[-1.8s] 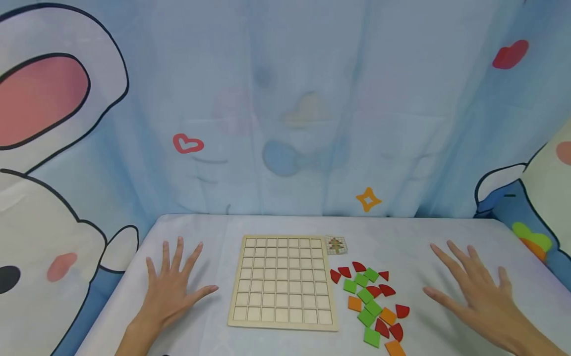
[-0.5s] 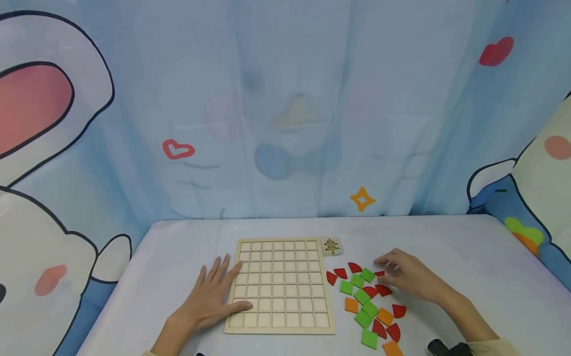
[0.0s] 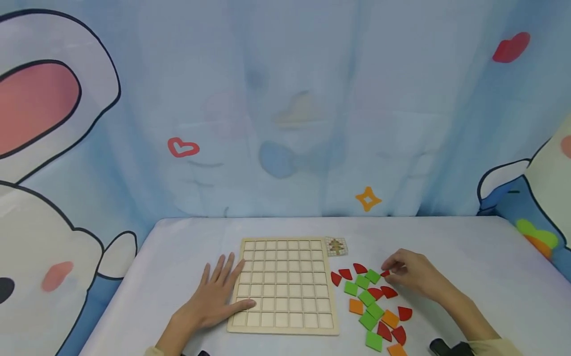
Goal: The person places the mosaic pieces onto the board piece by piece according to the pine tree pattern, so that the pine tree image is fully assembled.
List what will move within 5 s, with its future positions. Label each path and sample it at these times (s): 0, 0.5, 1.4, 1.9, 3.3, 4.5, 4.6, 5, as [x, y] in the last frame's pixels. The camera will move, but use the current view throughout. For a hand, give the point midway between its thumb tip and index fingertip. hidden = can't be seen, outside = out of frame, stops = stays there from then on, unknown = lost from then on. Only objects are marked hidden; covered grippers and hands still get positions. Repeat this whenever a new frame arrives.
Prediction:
small red triangle tile: [385, 273] [384, 272] [383, 271] [384, 271] [387, 271] [309, 251] [303, 247] [285, 243]
right hand: [396, 271] [395, 269] [395, 269] [396, 270] [400, 269] [324, 248] [316, 247] [300, 241]

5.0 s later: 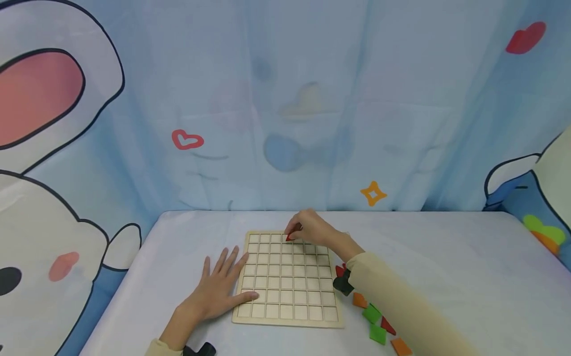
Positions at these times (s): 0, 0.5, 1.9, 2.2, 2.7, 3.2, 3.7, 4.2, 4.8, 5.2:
right hand: [304, 235] [301, 236] [300, 235] [299, 236] [300, 236] [299, 239] [311, 265] [359, 288] [412, 303] [412, 303]

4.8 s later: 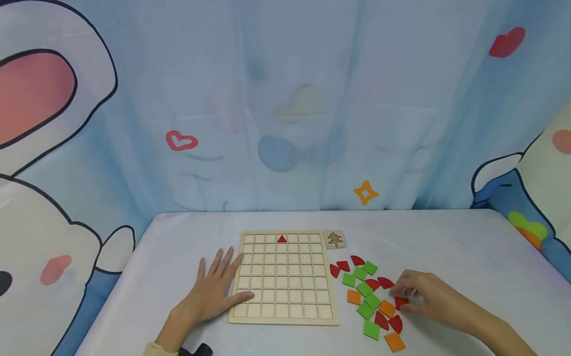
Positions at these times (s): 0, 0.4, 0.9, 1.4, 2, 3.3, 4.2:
red quarter-circle tile: [401, 302] [400, 301] [399, 300] [399, 300] [389, 282] [281, 246] [272, 248]
right hand: [405, 298] [405, 298] [405, 297] [407, 298] [392, 287] [297, 242] [287, 243]

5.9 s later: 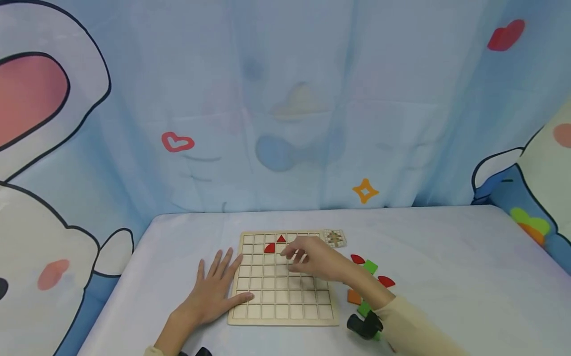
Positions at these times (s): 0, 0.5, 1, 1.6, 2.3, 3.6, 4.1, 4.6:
green square tile: [372, 329] [372, 329] [372, 329] [372, 328] [372, 328] [312, 272] [287, 248] [281, 249]
right hand: [302, 261] [346, 314] [375, 327] [377, 328] [377, 326] [323, 270] [300, 243] [294, 242]

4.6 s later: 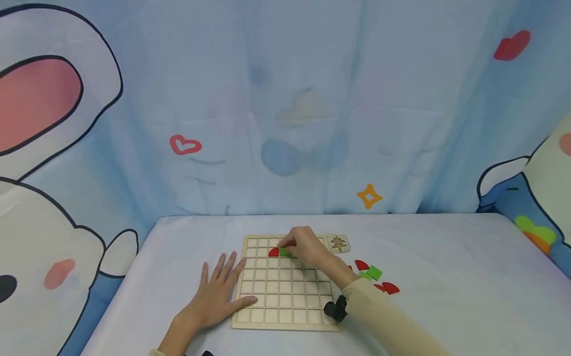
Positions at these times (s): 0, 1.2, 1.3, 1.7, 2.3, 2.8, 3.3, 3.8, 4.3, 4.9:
right hand: [298, 246] [299, 247] [299, 247] [300, 248] [308, 247] [375, 271] [403, 288] [398, 285] [399, 285] [405, 288]

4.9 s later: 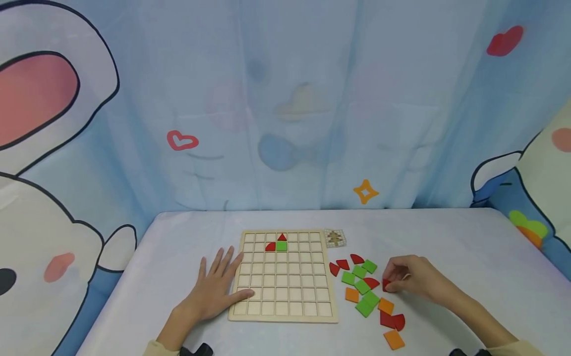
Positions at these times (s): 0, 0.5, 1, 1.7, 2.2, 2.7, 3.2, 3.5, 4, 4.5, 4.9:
red quarter-circle tile: [386, 285] [367, 270] [308, 251] [293, 245] stops
right hand: [398, 281] [376, 268] [321, 248] [306, 241] [306, 242] [306, 242] [313, 240] [334, 248] [382, 282] stops

